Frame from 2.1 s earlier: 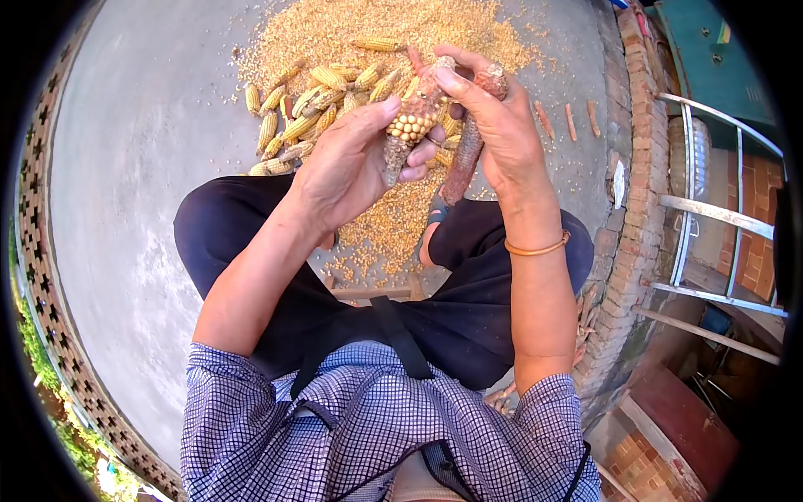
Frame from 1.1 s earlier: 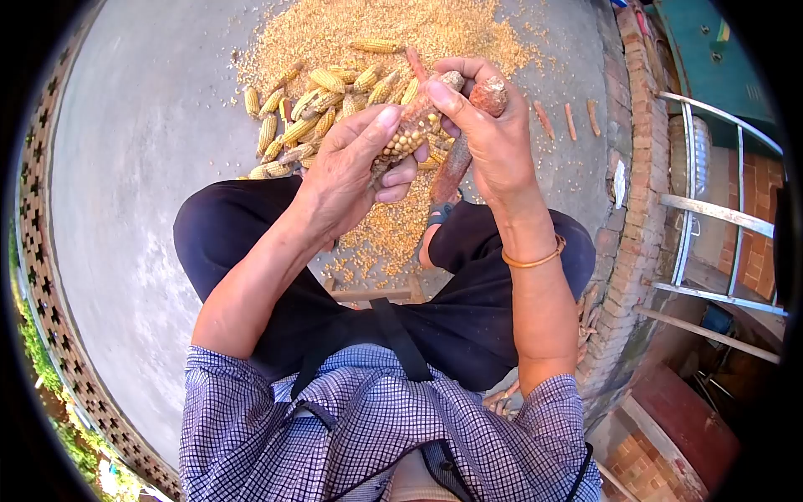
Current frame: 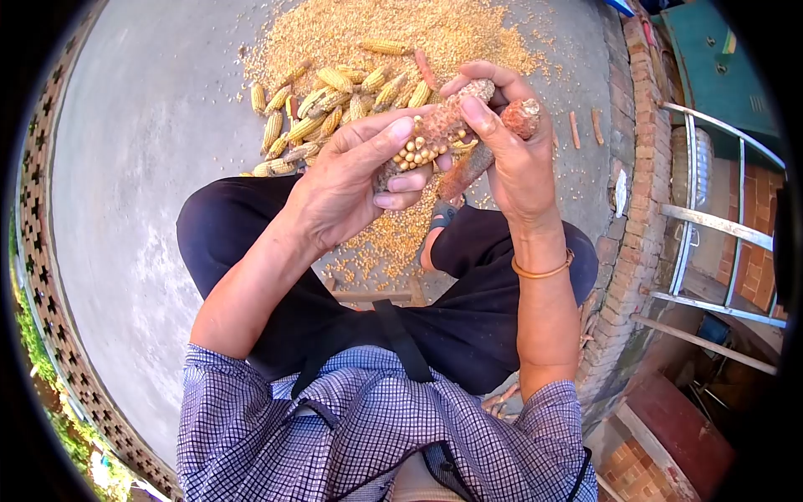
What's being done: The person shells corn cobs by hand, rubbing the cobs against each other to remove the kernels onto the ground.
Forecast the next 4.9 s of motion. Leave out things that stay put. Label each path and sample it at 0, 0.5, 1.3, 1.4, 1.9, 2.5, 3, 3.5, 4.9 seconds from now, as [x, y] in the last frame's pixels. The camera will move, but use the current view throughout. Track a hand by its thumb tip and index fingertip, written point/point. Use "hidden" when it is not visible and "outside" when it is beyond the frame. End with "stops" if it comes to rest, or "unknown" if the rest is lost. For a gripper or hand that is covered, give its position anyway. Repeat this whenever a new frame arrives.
partly shelled corn cob: [433, 131] [428, 109] [387, 109] [386, 111] [391, 104] [390, 96] [395, 84] [394, 88] [380, 95]
bare reddish corn cob: [487, 151] [498, 152] [431, 197] [429, 197] [420, 195] [423, 190] stops
left hand: [403, 117]/[444, 114] [376, 80]/[418, 88] [362, 58]/[415, 65] [363, 57]/[415, 63] [362, 70]/[406, 63] [383, 77]/[417, 70] [397, 94]/[408, 65] [397, 101]/[403, 62] [366, 63]/[412, 51]
right hand: [468, 103]/[464, 72] [468, 112]/[481, 88] [383, 154]/[385, 134] [384, 155]/[386, 135] [375, 153]/[384, 136] [390, 144]/[388, 120] [381, 149]/[384, 122] [376, 155]/[384, 129] [376, 160]/[385, 134]

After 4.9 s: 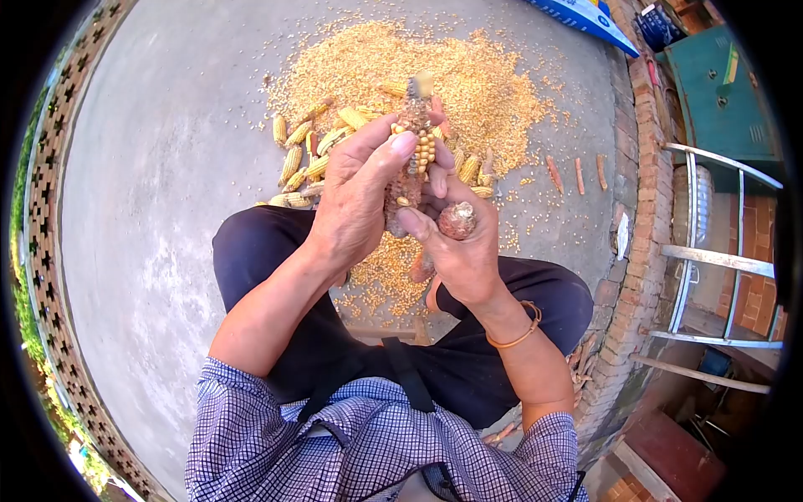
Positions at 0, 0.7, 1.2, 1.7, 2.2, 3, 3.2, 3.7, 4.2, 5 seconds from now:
partly shelled corn cob: [410, 158] [409, 153] [403, 154] [403, 158] [410, 156] [444, 165] [447, 164] [451, 177] [447, 166] [446, 165]
bare reddish corn cob: [440, 242] [442, 243] [439, 237] [443, 236] [444, 242] [477, 222] stops
left hand: [402, 132]/[439, 119] [408, 148]/[433, 119] [392, 151]/[416, 114] [381, 124]/[427, 114] [389, 136]/[428, 103] [445, 190]/[447, 129] [452, 198]/[457, 129] [457, 203]/[462, 135] [455, 202]/[452, 123] [456, 203]/[450, 129]
right hand: [402, 215]/[411, 192] [400, 215]/[406, 182] [392, 214]/[402, 189] [396, 216]/[403, 193] [411, 212]/[410, 175] [462, 175]/[467, 170] [471, 172]/[471, 164] [471, 177]/[464, 167] [470, 171]/[465, 157] [463, 184]/[463, 154]

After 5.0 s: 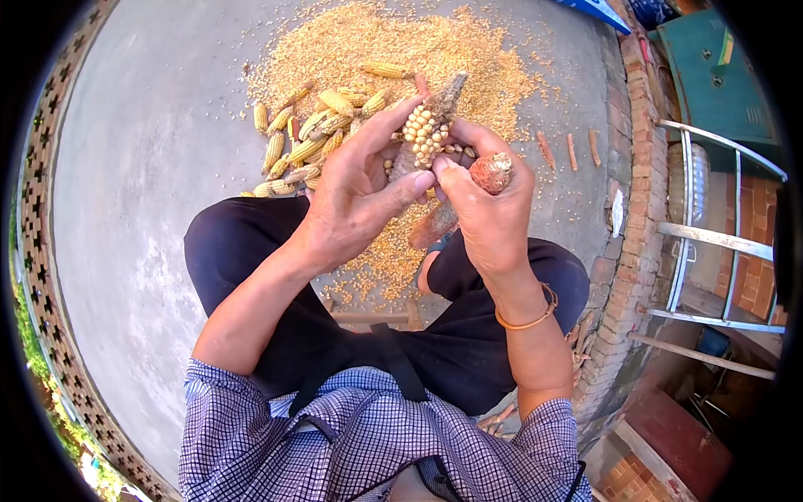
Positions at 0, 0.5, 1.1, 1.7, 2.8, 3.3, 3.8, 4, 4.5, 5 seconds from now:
partly shelled corn cob: [422, 138] [417, 144] [426, 144] [425, 158] [425, 163] [422, 164] [423, 164] [423, 164] [420, 165] [415, 169]
left hand: [433, 179]/[424, 100] [431, 185]/[428, 101] [413, 159]/[428, 110] [416, 162]/[431, 124] [407, 159]/[428, 133] [407, 157]/[427, 133] [403, 160]/[432, 131] [409, 157]/[430, 128] [407, 160]/[430, 136] [405, 164]/[431, 143]
right hand: [442, 158]/[441, 125] [445, 151]/[429, 134] [446, 158]/[432, 140] [464, 140]/[451, 138] [451, 146]/[449, 147] [450, 150]/[448, 147] [452, 148]/[450, 145] [449, 149]/[449, 144] [446, 151]/[446, 147] [436, 157]/[441, 152]

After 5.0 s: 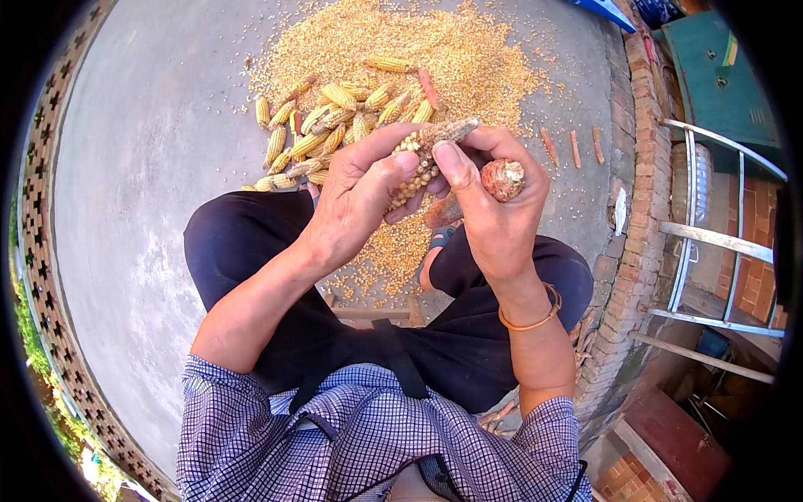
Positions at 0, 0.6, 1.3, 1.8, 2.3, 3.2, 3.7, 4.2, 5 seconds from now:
partly shelled corn cob: [419, 163] [418, 167] [427, 168] [427, 177] [431, 180] [427, 180] [430, 180] [467, 163] [516, 156]
bare reddish corn cob: [470, 197] [471, 199] [479, 192] [480, 195] [482, 198] [483, 198] [488, 198] [502, 194] [524, 191]
left hand: [409, 157]/[435, 137] [408, 145]/[437, 137] [405, 149]/[432, 128] [416, 148]/[453, 145] [425, 145]/[461, 157] [414, 147]/[462, 148] [407, 145]/[458, 149] [371, 122]/[438, 135] [329, 102]/[449, 125]
right hand: [441, 151]/[446, 146] [444, 153]/[448, 145] [458, 145]/[459, 139] [447, 146]/[453, 144] [449, 143]/[454, 145] [453, 144]/[457, 146] [462, 144]/[463, 149] [518, 128]/[511, 127] [575, 113]/[561, 113]

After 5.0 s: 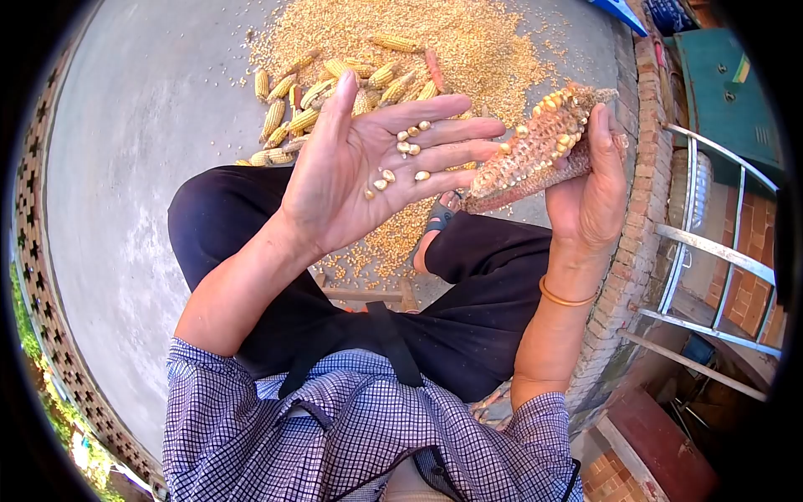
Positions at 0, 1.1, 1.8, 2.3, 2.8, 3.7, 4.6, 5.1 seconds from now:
partly shelled corn cob: [537, 141] [482, 155] [454, 157] [445, 164] [431, 147] [450, 132] [453, 126] [436, 126]
bare reddish corn cob: [542, 177] [537, 177] [514, 182] [505, 184] [481, 186] [480, 177] [485, 174] [506, 179]
left hand: [345, 65]/[470, 102] [448, 139]/[456, 125] [447, 138]/[479, 156] [437, 143]/[466, 168] [414, 132]/[435, 142] [421, 138]/[442, 115] [435, 164]/[455, 89] [418, 95]/[462, 100]
right hand: [600, 104]/[586, 103] [515, 120]/[518, 121] [471, 118]/[480, 123] [462, 126]/[464, 128] [445, 136]/[450, 117] [451, 148]/[456, 109] [468, 144]/[463, 112] [485, 119]/[488, 92]

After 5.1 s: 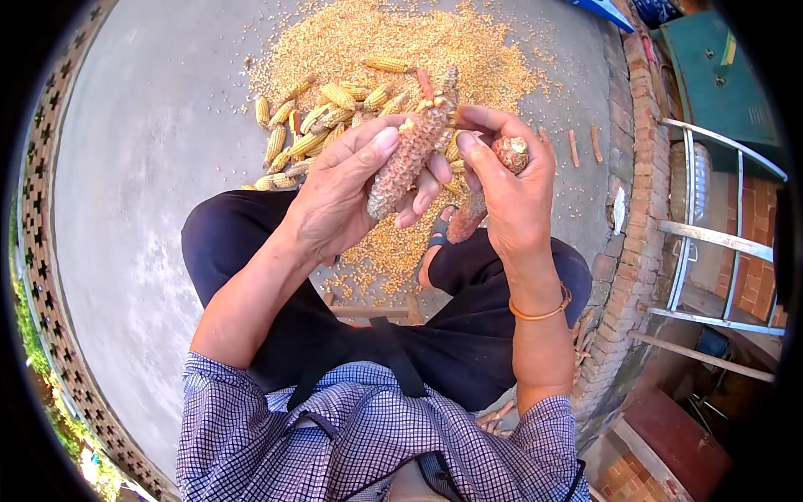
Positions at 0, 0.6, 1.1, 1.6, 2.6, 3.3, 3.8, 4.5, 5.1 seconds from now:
partly shelled corn cob: [412, 148] [420, 158] [425, 156] [437, 144] [439, 139] [437, 142] [439, 144] [439, 144] [450, 144]
bare reddish corn cob: [486, 191] [478, 198] [473, 201] [459, 202] [465, 212] stops
left hand: [391, 122]/[436, 121] [398, 130]/[443, 149] [406, 138]/[442, 153] [416, 149]/[444, 140] [414, 138]/[449, 151] [406, 138]/[440, 165] [414, 145]/[454, 150] [412, 149]/[443, 134] [419, 152]/[450, 137]
right hand: [460, 135]/[462, 110] [467, 135]/[458, 113] [466, 130]/[459, 115] [444, 149]/[432, 113] [467, 161]/[452, 101] [434, 153]/[448, 115] [450, 140]/[447, 115] [446, 151]/[444, 108] [463, 144]/[445, 111]

